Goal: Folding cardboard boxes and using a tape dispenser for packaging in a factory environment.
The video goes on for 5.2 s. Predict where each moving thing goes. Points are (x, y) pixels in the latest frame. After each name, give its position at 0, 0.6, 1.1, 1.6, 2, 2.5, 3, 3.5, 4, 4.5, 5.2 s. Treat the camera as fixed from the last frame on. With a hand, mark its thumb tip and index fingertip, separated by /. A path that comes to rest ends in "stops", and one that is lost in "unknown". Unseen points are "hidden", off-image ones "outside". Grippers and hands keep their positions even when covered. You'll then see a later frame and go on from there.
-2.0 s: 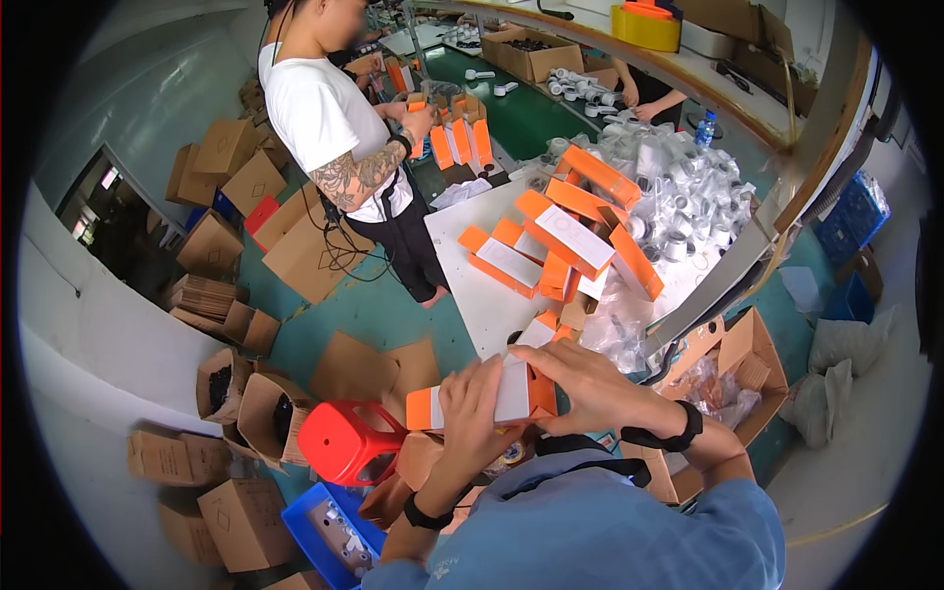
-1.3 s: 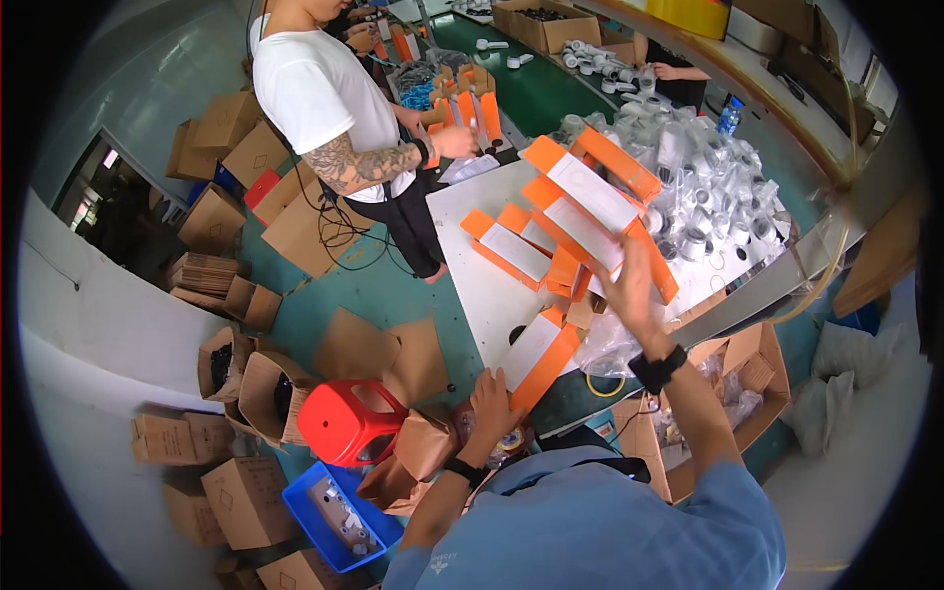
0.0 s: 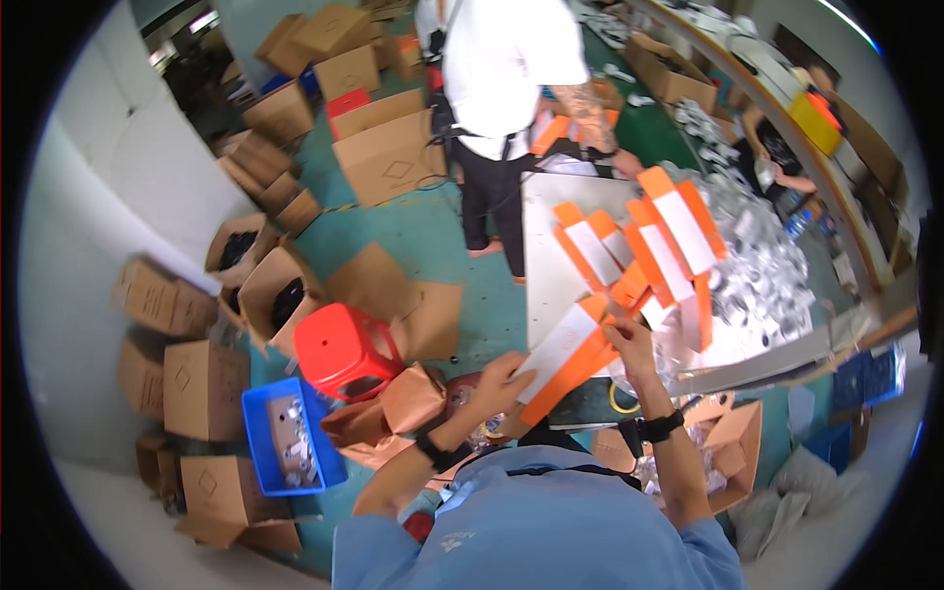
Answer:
orange and white carton: (563, 358) (582, 480) (606, 488) (613, 431) (607, 442) (600, 445) (532, 479) (552, 430) (564, 345) (572, 259) (572, 259)
left hand: (533, 376)/(531, 370) (517, 460)/(545, 392) (532, 429)/(531, 359) (556, 425)/(557, 387) (556, 465)/(566, 395) (574, 478)/(566, 398) (549, 490)/(529, 415) (555, 460)/(538, 382) (567, 400)/(577, 346) (563, 395)/(554, 354) (555, 405)/(552, 355)
right hand: (605, 328)/(606, 326) (566, 441)/(570, 428) (620, 428)/(608, 415) (607, 423)/(587, 394) (603, 417)/(585, 401) (571, 449)/(570, 411) (539, 479)/(549, 413) (552, 435)/(560, 374) (597, 392)/(615, 357) (588, 309)/(614, 300) (600, 355)/(614, 352)

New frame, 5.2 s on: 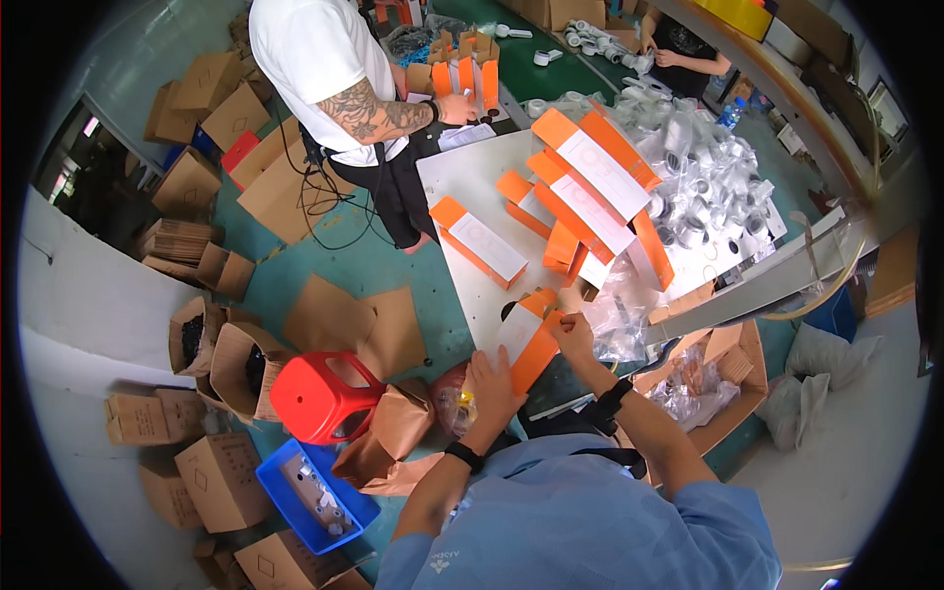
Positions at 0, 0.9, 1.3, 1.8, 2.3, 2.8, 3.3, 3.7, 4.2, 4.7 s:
orange and white carton: (525, 342) (499, 470) (522, 478) (511, 463) (513, 494) (506, 481) (485, 262) (505, 223) stops
orange and white carton: hidden (547, 417) (547, 417) (547, 417) (547, 417) (547, 417) (547, 417) (526, 349) (532, 360) (516, 361)
left hand: (525, 395)/(501, 349) (477, 501)/(503, 403) (515, 496)/(523, 472) (536, 493)/(487, 423) (540, 488)/(478, 437) (530, 477)/(474, 429) (481, 430)/(445, 380) (508, 412)/(484, 370) (501, 384)/(488, 368) (477, 371)/(474, 368)
right hand: (552, 327)/(567, 316) (554, 443)/(551, 435) (535, 451)/(520, 445) (553, 437)/(534, 434) (528, 499)/(499, 462) (520, 507)/(495, 442) (521, 312)/(545, 270) (541, 324)/(545, 303) (543, 345)/(561, 320) (541, 328)/(557, 317)

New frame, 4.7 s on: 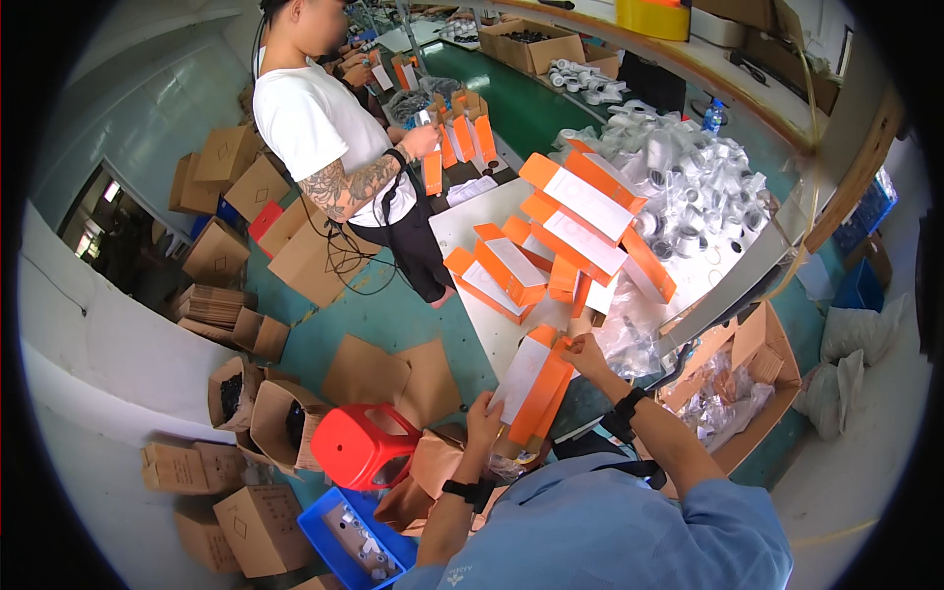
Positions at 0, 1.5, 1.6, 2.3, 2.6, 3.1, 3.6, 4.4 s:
orange and white carton: (531, 383) (469, 491) (478, 488) (496, 463) (483, 450) (501, 274) (511, 265) (511, 265)
orange and white carton: hidden (528, 391) (528, 391) (528, 391) (528, 391) (528, 391) (534, 373) (505, 448)
left hand: (502, 401)/(499, 399) (512, 463)/(477, 447) (515, 459)/(486, 447) (532, 455)/(475, 406) (519, 448)/(465, 401) (505, 421)/(472, 386) (523, 418)/(505, 408) (480, 455)/(481, 424)
right hand: (558, 355)/(573, 343) (537, 461)/(523, 443) (536, 458)/(521, 445) (514, 443)/(486, 401) (513, 449)/(487, 390) (526, 309)/(549, 277) (557, 369)/(571, 337) (519, 376)/(522, 363)

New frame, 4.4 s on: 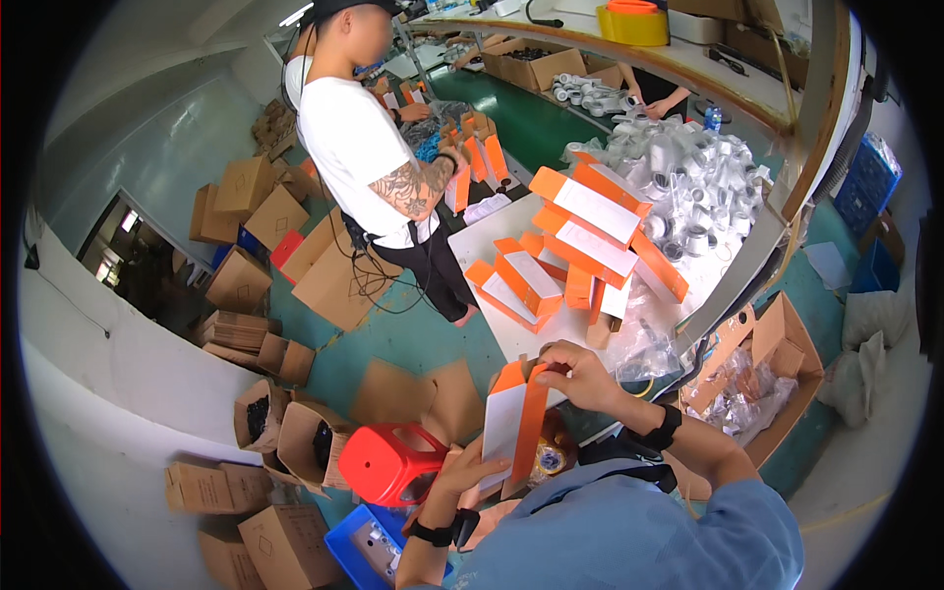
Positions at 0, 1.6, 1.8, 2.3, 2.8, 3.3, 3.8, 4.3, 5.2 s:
orange and white carton: (515, 425) (477, 471) (484, 474) (509, 469) (514, 470) (464, 443) (546, 255) stops
left hand: (504, 459)/(504, 429) (551, 466)/(497, 418) (554, 463)/(501, 420) (540, 454)/(506, 424) (537, 452)/(502, 427) (521, 451)/(516, 404) (513, 479)/(474, 452) (531, 520)/(506, 501) (594, 554)/(573, 549)
right hand: (538, 380)/(540, 367) (530, 451)/(500, 421) (535, 453)/(501, 422) (541, 455)/(505, 418) (534, 449)/(501, 420) (545, 464)/(522, 400) (569, 295)/(588, 269) (575, 464)/(571, 453) (603, 498)/(597, 494)

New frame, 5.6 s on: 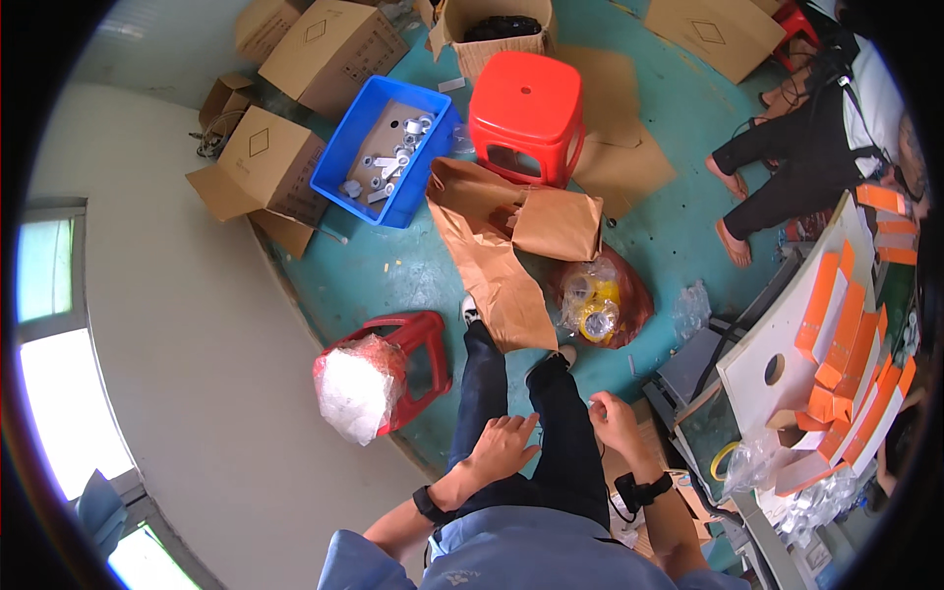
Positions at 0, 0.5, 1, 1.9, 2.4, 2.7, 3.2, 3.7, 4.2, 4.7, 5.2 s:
brown paper wrapper: (504, 236) (482, 191) (492, 211) (494, 225) (509, 236) (529, 256) (518, 242) (445, 170) (400, 181) (419, 209) (442, 261)
bundle of flat orange cartons: hidden (520, 207) (520, 207) (520, 207) (525, 212) (541, 235) (519, 236) (399, 205) (369, 200) (544, 349) (577, 480)
bundle of flat orange cartons: hidden hidden hidden hidden hidden hidden hidden (393, 268) (309, 351) (425, 270) (506, 319)
left hand: (534, 446)/(534, 415) (505, 285)/(501, 242) (524, 264)/(525, 264) (532, 276)/(532, 268) (523, 231)/(520, 209) (524, 243)/(526, 225) (501, 242)/(506, 225) (370, 285)/(373, 252) (332, 354)/(327, 318) (393, 315)/(377, 271) (461, 353)/(448, 303)
right hand: (590, 410)/(593, 398) (551, 305)/(552, 295) (551, 233)/(558, 227) (562, 227)/(564, 194) (549, 214)/(553, 201) (582, 237)/(579, 221) (534, 241)/(536, 231) (412, 220)/(397, 190) (386, 255)/(411, 179) (529, 440)/(614, 385) (563, 525)/(636, 506)

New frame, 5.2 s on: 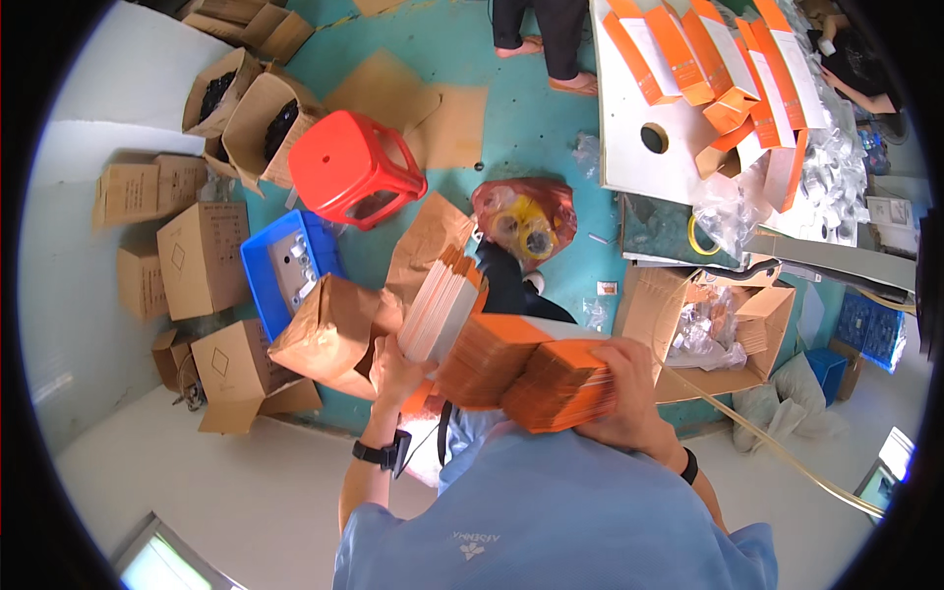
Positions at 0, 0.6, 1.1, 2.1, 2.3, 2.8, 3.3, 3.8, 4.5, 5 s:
brown paper wrapper: (351, 324) (360, 333) (362, 297) hidden hidden hidden hidden hidden hidden hidden
bundle of flat orange cartons: (531, 372) (540, 374) (589, 327) (725, 259) (720, 247) (758, 227) stops
bundle of flat orange cartons: (440, 313) (439, 332) (441, 274) (533, 105) (545, 100) (648, 99) (728, 123) (711, 131) (714, 175) (732, 207)
left hand: (433, 361)/(398, 340) (445, 381)/(404, 364) (431, 330)/(392, 292) (486, 143)/(470, 99) (502, 143)/(488, 97) (607, 132)/(592, 94) (650, 190)/(648, 103) (620, 200)/(607, 120) (683, 211)/(689, 143) (679, 250)/(711, 163)
right hand: (576, 408)/(594, 351) (583, 409)/(595, 357) (613, 376)/(662, 319) (741, 263)/(758, 291) (734, 239)/(761, 280) (747, 223)/(765, 223) (753, 169)/(756, 171) (776, 196)/(766, 195) (746, 177)/(752, 176) (850, 205)/(843, 206)

